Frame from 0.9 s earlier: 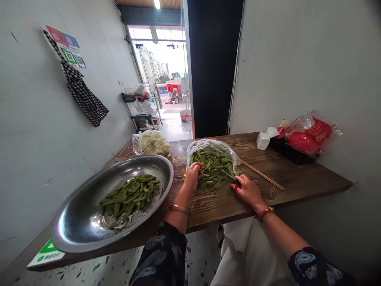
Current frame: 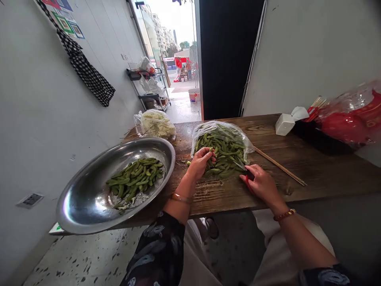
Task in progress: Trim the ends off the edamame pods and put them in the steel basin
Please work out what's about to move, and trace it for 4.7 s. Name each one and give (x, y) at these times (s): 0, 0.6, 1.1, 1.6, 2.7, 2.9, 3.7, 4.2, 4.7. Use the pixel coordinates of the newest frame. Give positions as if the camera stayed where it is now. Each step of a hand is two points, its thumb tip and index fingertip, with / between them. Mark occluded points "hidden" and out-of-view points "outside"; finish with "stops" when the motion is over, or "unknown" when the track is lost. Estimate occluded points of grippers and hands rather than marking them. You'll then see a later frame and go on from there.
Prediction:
red-handled scissors: (246, 172) (247, 173) (248, 173) (247, 174) (225, 154) (227, 153) (223, 161) (225, 166) (226, 164)
left hand: (215, 152)/(214, 151) (215, 155)/(214, 153) (213, 151)/(214, 151) (213, 153)/(213, 153) (212, 148)/(211, 150) (218, 148)/(218, 152) (220, 156)/(219, 164) (222, 161)/(222, 167) (223, 161)/(222, 168)
right hand: (242, 175)/(243, 168) (243, 176)/(244, 169) (243, 176)/(244, 168) (241, 177)/(242, 169) (218, 155)/(219, 147) (219, 157)/(219, 149) (218, 166)/(217, 161) (221, 171)/(220, 166) (220, 168)/(219, 164)

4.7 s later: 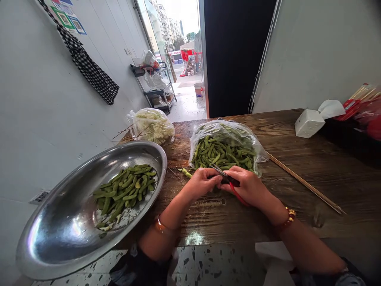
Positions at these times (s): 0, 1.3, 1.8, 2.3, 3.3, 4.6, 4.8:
red-handled scissors: (229, 180) (238, 176) (233, 183) (232, 182) (239, 177) (233, 183) (232, 183)
green edamame pod: hidden (221, 164) (223, 171) (220, 173) hidden hidden hidden
left hand: (225, 178)/(224, 185) (219, 169)/(216, 169) (226, 174)/(226, 174) (226, 174)/(224, 180) (214, 185)/(217, 183) (226, 178)/(226, 180) (226, 178)/(225, 182)
right hand: (221, 186)/(221, 179) (227, 177)/(226, 167) (222, 186)/(223, 174) (222, 186)/(222, 177) (229, 179)/(229, 169) (224, 191)/(225, 184) (225, 190)/(225, 183)

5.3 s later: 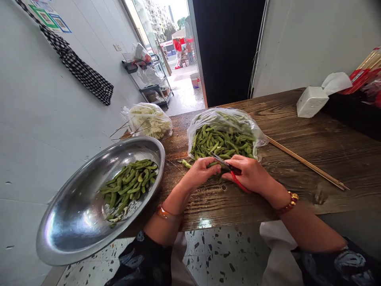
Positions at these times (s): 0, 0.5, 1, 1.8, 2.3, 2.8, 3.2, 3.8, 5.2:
red-handled scissors: (230, 168) (234, 163) (230, 166) (231, 166) (238, 160) (236, 160) (236, 160) (234, 164) (229, 168)
green edamame pod: (214, 164) (208, 158) (209, 155) (212, 158) (196, 154) hidden hidden hidden hidden
green edamame pod: hidden hidden hidden hidden hidden hidden (204, 155) (210, 155) (214, 164)
left hand: (224, 167)/(225, 168) (212, 154)/(204, 154) (214, 157)/(210, 156) (222, 160)/(216, 161) (200, 148)/(195, 153) (204, 161)/(204, 160) (207, 158)/(204, 159) (215, 158)/(213, 158) (224, 166)/(227, 165)
right hand: (223, 176)/(224, 169) (225, 170)/(225, 158) (222, 174)/(221, 161) (223, 172)/(222, 162) (228, 164)/(229, 154) (228, 165)/(228, 155) (227, 166)/(227, 154) (225, 169)/(226, 157) (222, 174)/(225, 169)

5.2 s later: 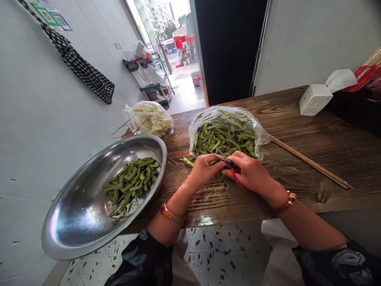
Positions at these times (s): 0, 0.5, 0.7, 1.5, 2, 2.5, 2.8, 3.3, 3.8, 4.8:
red-handled scissors: (231, 166) (230, 168) (230, 166) (234, 161) (236, 163) (234, 164) (239, 159) (237, 160) (236, 160) (231, 165)
green edamame pod: (215, 161) (214, 161) (214, 162) (211, 148) (220, 154) (218, 153) (199, 153) hidden hidden hidden
left hand: (226, 164)/(228, 162) (225, 164)/(224, 167) (227, 164)/(228, 165) (205, 146)/(201, 148) (219, 152)/(216, 155) (215, 150)/(212, 154) (197, 144)/(195, 149) (212, 161)/(212, 158) (211, 158)/(213, 157) (227, 162)/(225, 160)
right hand: (224, 171)/(227, 167) (224, 172)/(228, 170) (223, 173)/(225, 167) (225, 167)/(227, 156) (224, 168)/(226, 156) (225, 166)/(226, 160) (228, 162)/(230, 155) (227, 164)/(228, 156) (226, 165)/(228, 155) (224, 172)/(223, 160)

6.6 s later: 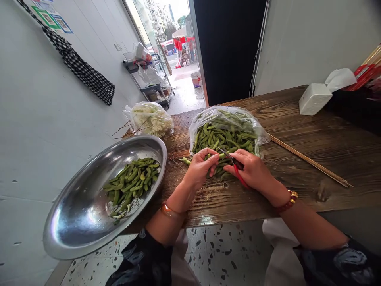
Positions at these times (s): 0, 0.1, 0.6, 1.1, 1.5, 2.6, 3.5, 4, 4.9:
red-handled scissors: (234, 163) (233, 163) (238, 160) (237, 159) (234, 160) (231, 166) (231, 166) (236, 160) (244, 156)
green edamame pod: (219, 156) (218, 155) (193, 153) hidden hidden hidden hidden hidden hidden
green edamame pod: hidden hidden hidden hidden (208, 151) (214, 163) (204, 143) (221, 154) hidden
left hand: (222, 156)/(217, 158) (220, 154)/(215, 155) (205, 150)/(201, 151) (203, 165)/(205, 163) (211, 152)/(212, 152) (227, 162)/(226, 162) (203, 147)/(199, 147) (222, 156)/(217, 156) (220, 158)/(217, 158)
right hand: (225, 169)/(226, 161) (224, 169)/(225, 161) (227, 164)/(229, 155) (227, 165)/(228, 156) (226, 167)/(226, 156) (224, 171)/(225, 163) (222, 172)/(222, 162) (224, 167)/(228, 162) (232, 156)/(232, 151)

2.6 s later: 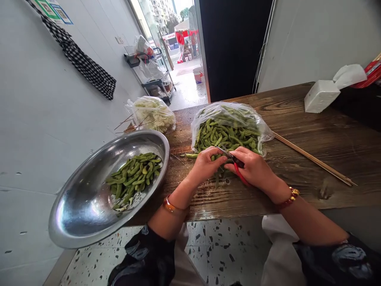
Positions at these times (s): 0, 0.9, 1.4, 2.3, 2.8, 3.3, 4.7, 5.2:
red-handled scissors: (233, 160) (233, 161) (238, 155) (247, 151) (239, 155) (236, 159) (236, 161) (235, 162)
green edamame pod: (217, 157) (207, 137) (223, 149) hidden hidden hidden hidden hidden
left hand: (229, 157)/(228, 157) (206, 141)/(201, 141) (224, 151)/(220, 151) (222, 152)/(219, 153) (219, 147)/(216, 151) (224, 152)/(219, 153) (228, 156)/(225, 159) (223, 155)/(225, 157)
right hand: (226, 165)/(227, 158) (224, 167)/(225, 157) (227, 161)/(230, 157) (234, 151)/(234, 146) (228, 159)/(229, 151) (226, 165)/(227, 158) (226, 168)/(231, 165) (226, 167)/(231, 165)

